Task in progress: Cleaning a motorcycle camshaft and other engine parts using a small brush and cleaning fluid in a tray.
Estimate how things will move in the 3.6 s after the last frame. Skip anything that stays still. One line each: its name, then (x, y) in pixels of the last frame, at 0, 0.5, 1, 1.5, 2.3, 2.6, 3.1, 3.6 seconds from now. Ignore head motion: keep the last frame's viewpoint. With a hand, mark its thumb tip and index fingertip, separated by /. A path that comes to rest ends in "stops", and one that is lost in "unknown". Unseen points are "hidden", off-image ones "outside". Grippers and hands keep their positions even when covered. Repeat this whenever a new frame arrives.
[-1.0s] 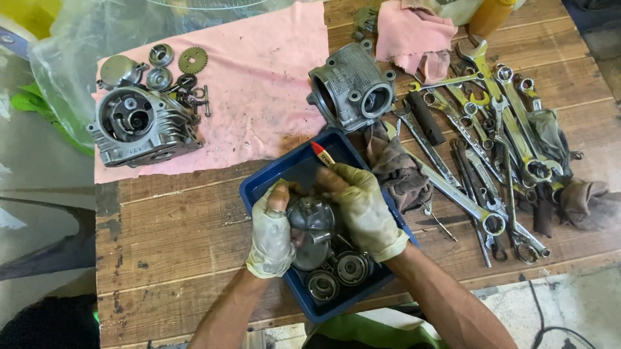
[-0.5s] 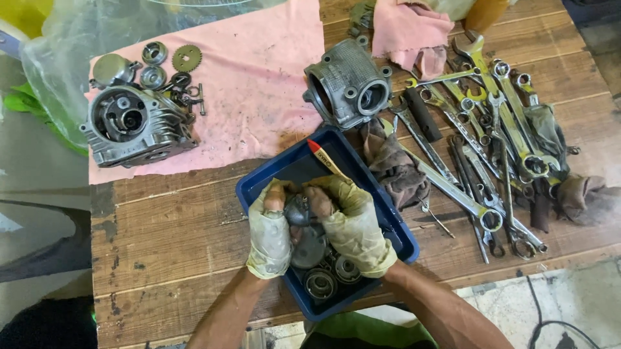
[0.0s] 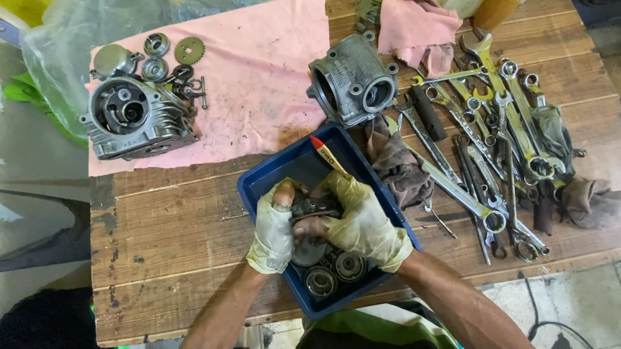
small grey metal engine cover: (312, 207) (311, 207) (313, 214) (314, 209) (312, 212) (314, 215) (340, 229) (319, 212)
left hand: (291, 186)/(304, 191) (295, 187)/(309, 197) (295, 189)/(303, 202) (294, 189)/(307, 198) (297, 182)/(307, 190) (300, 186)/(307, 194) (302, 205)/(321, 203) (298, 194)/(301, 191)
right hand: (296, 227)/(312, 195) (298, 225)/(309, 199) (314, 232)/(314, 206) (309, 225)/(313, 201) (312, 209)/(311, 196) (326, 211)/(323, 192) (325, 194)/(324, 189) (311, 206)/(311, 192)

